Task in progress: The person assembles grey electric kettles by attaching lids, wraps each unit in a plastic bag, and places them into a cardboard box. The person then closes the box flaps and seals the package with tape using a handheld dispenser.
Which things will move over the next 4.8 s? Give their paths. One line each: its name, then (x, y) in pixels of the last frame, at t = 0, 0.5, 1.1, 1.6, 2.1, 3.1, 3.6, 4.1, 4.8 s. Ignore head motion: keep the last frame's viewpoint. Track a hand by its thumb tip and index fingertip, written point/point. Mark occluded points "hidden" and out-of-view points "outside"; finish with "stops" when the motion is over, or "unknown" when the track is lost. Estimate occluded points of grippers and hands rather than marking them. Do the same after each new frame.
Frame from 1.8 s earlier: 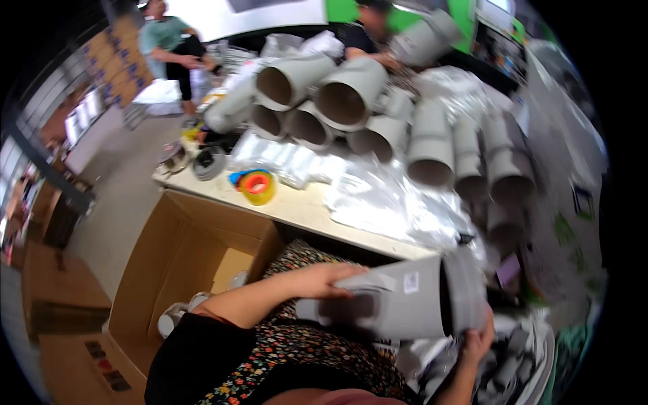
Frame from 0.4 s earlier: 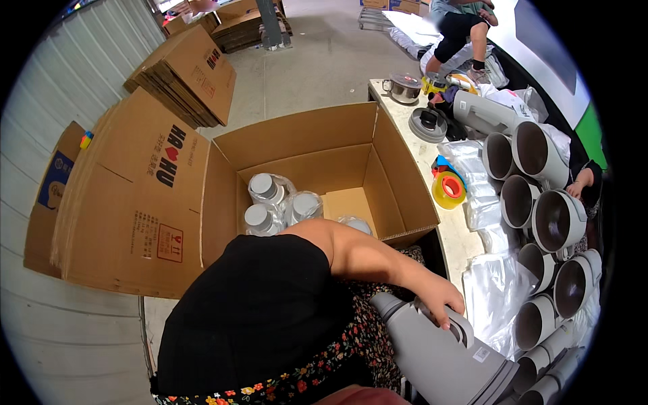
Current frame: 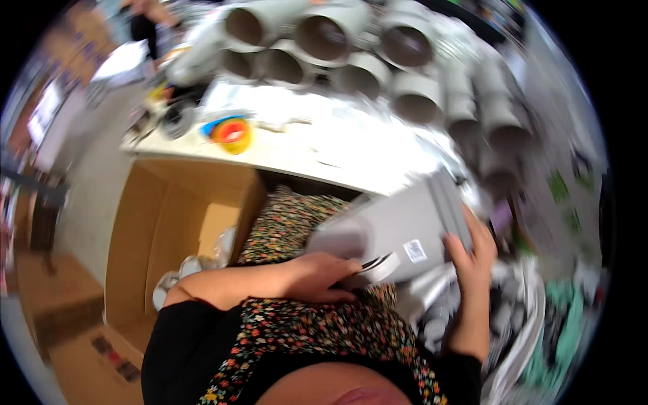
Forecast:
grey kettle body: (390, 235) (380, 242) (373, 249) (379, 246) (376, 263) (376, 263) (376, 263) (376, 263) (176, 224)
round grey threaded base lid: (451, 213) (449, 205) (444, 227) (446, 243) (450, 258) (450, 258) (450, 258) (450, 258) (166, 185)
clear plastic bag: hidden hidden (380, 138) (382, 134) (360, 147) (370, 144) (370, 146) (396, 199) (217, 208)
left hand: (351, 285)/(354, 262) (339, 259)/(349, 241) (299, 187)/(307, 177) (349, 213)/(371, 200) (382, 203)/(385, 189) (396, 177)/(388, 179) (388, 172)/(383, 172) (315, 205)/(319, 203) (216, 198)/(212, 182)
right hand: (449, 245)/(464, 211) (453, 252)/(458, 212) (493, 255)/(463, 249) (418, 140)/(418, 137) (398, 177)/(398, 180) (411, 169)/(403, 169) (425, 178)/(417, 174) (425, 271)/(433, 260) (349, 226)/(345, 209)

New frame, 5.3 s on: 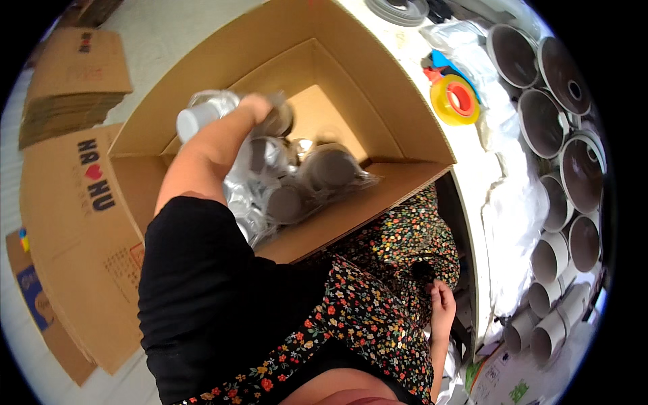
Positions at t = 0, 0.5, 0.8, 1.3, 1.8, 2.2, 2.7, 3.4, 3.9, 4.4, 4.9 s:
grey kettle body: (225, 113) (211, 127) (228, 114) stops
grey kettle body: (582, 172) (582, 172) (591, 184) (498, 304) (437, 279) (448, 186) (440, 221) (503, 300) (451, 311) (450, 314) (444, 319)
round grey threaded base lid: hidden hidden hidden hidden hidden hidden hidden hidden hidden (370, 345) (405, 347)
small grey cap: hidden hidden hidden hidden hidden hidden hidden (405, 308) (408, 329) (411, 322) (412, 321)
clear plastic bag: (235, 113) (220, 123) (235, 109) (229, 109) stops
left hand: (268, 111)/(267, 109) (240, 132)/(241, 124) (265, 132)/(268, 124) (462, 248)/(485, 244) (463, 282)/(473, 268) (472, 192)/(459, 196) (458, 223)/(452, 207) (501, 305)/(503, 283) (454, 318)/(462, 298) (449, 313)/(461, 293) (440, 320)/(457, 301)
right hand: (433, 293)/(432, 286) (493, 316)/(497, 311) (580, 219)/(586, 225) (509, 343)/(520, 335) (441, 346)/(449, 343) (374, 336)/(376, 339) (376, 329)/(381, 340) (401, 334)/(424, 317) (344, 326)/(348, 333) (374, 365)/(376, 363) (405, 383)/(405, 383)

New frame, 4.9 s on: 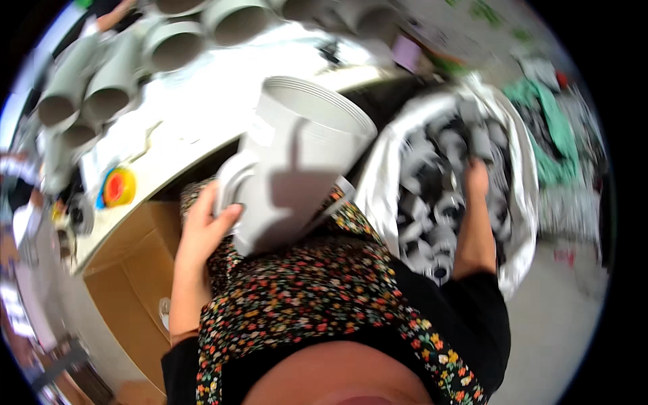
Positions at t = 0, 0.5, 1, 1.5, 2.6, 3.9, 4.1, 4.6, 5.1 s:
grey kettle body: (299, 162) (278, 173) (268, 169) (245, 170) (247, 176) (230, 211) (230, 211) (230, 211) (162, 200)
round grey threaded base lid: (410, 174) (350, 107) (241, 76) (242, 87) (247, 100) (271, 179) (271, 179) (271, 179) (102, 173)
small grey cap: (220, 253) (219, 252) (217, 252) hidden (206, 272) hidden hidden hidden hidden
clear plastic bag: hidden hidden hidden hidden (190, 103) (187, 87) (225, 72) (262, 145) (178, 166)
left hand: (240, 208)/(231, 181) (240, 215)/(231, 177) (233, 207)/(224, 175) (234, 206)/(223, 176) (223, 207)/(224, 194) (226, 102)/(225, 100) (204, 129)/(198, 131) (223, 208)/(223, 207) (267, 190)/(240, 159)
right hand: (470, 166)/(472, 163) (420, 130)/(406, 127) (315, 68)/(307, 39) (320, 106)/(303, 63) (325, 82)/(303, 88) (239, 86)/(239, 93) (315, 56)/(298, 71) (357, 173)/(355, 159) (278, 223)/(278, 221)

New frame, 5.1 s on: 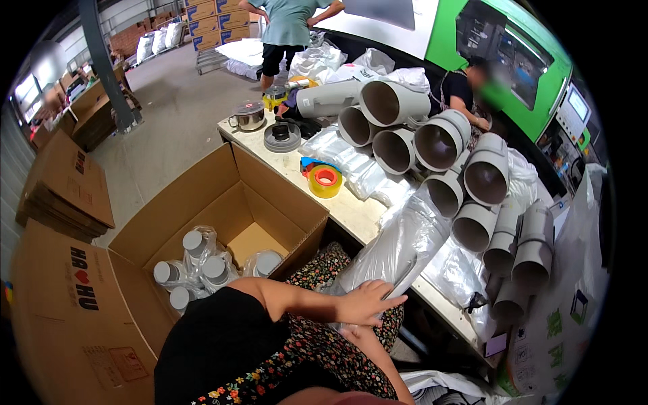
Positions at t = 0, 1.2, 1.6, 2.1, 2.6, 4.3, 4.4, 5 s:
grey kettle body: (390, 258) (247, 231) (216, 256) (233, 247) (239, 247) stops
grey kettle body: (487, 170) (487, 170) (487, 170) (497, 163) (441, 297) (366, 268) (365, 269) (368, 258)
small grey cap: hidden (250, 257) (206, 258) (224, 246) (233, 243) stops
clear plastic bag: (395, 253) (245, 245) (221, 256) (239, 247) stops
left hand: (380, 320)/(402, 294) (242, 222)/(242, 216) (259, 259)/(259, 250) (258, 253)/(260, 249) (352, 244)/(360, 224) (348, 253)/(349, 254) (348, 253)/(349, 254) (332, 248)/(339, 260)
right hand: (344, 336)/(343, 334) (381, 307)/(381, 303) (379, 307)/(378, 302) (523, 173)/(513, 173) (493, 339)/(491, 329) (402, 348)/(411, 337) stops

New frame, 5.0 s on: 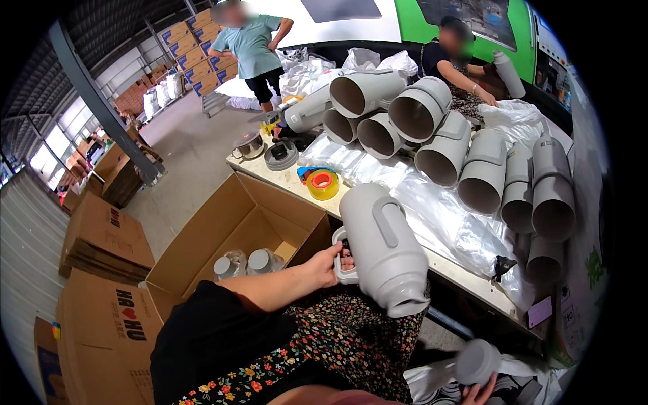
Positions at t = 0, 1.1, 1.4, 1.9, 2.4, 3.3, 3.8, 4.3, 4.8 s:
grey kettle body: (383, 246) (394, 264) (414, 275) (418, 315) (397, 283) (431, 286) (406, 270) (395, 270) (387, 260)
round grey threaded base lid: hidden outside outside (496, 343) (490, 280) (503, 311) (484, 294) (484, 280) (469, 255)
small grey cap: (477, 362) hidden hidden (343, 307) (346, 303) (352, 295) (335, 291) (325, 295) hidden
left hand: (340, 242)/(347, 251) (358, 251)/(363, 224) (365, 263)/(372, 245) (386, 309)/(407, 290) (376, 283)/(392, 266) (374, 287)/(386, 269) (381, 275)/(394, 260) (377, 290)/(389, 278) (373, 337)/(384, 335)
right hand: (418, 329)/(434, 312) outside outside (507, 350)/(507, 335) (470, 315)/(489, 285) (494, 326)/(516, 306) (472, 323)/(488, 297) (476, 306)/(489, 282) (463, 267)/(471, 255)

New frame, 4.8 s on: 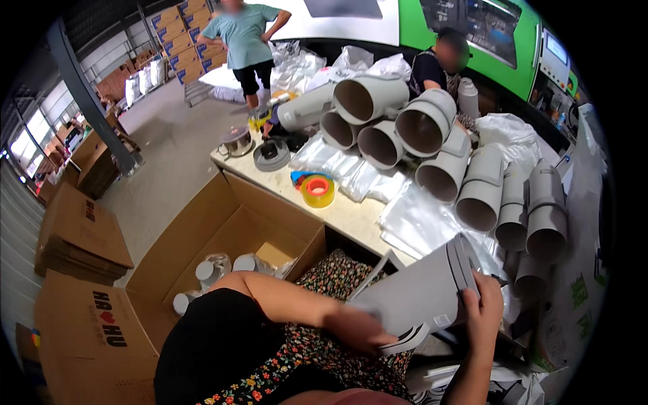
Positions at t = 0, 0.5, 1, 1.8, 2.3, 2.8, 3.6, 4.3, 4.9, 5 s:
grey kettle body: (410, 299) (411, 311) (447, 274) (411, 313) (411, 313) (411, 313) (351, 259) (141, 217) (223, 239) (221, 249)
round grey threaded base lid: (466, 271) (469, 331) (464, 337) (469, 314) (469, 314) (469, 314) (439, 210) (348, 167) hidden hidden
small grey cap: hidden hidden hidden hidden hidden hidden hidden (211, 306) (195, 256) (202, 259)
clear plastic bag: (425, 223) (425, 223) (435, 227) (427, 232) (439, 229) (437, 290) (391, 250) (300, 236) (243, 248) (229, 261)
left hand: (372, 354)/(381, 350) (395, 271)/(415, 243) (398, 295)/(412, 283) (407, 282)/(411, 274) (435, 249)/(428, 248) (385, 267)/(385, 268) (385, 307)/(400, 277) (238, 245)/(238, 227) (243, 245)/(241, 244) (255, 255)/(255, 253)
right hand: (468, 292)/(475, 278) (509, 339)/(481, 342) (455, 237)/(457, 235) (433, 260)/(429, 265) (461, 263)/(456, 264) (455, 344)/(456, 335) (363, 316)/(357, 306) (367, 305)/(358, 299) (364, 311)/(361, 307) (374, 317)/(372, 313)

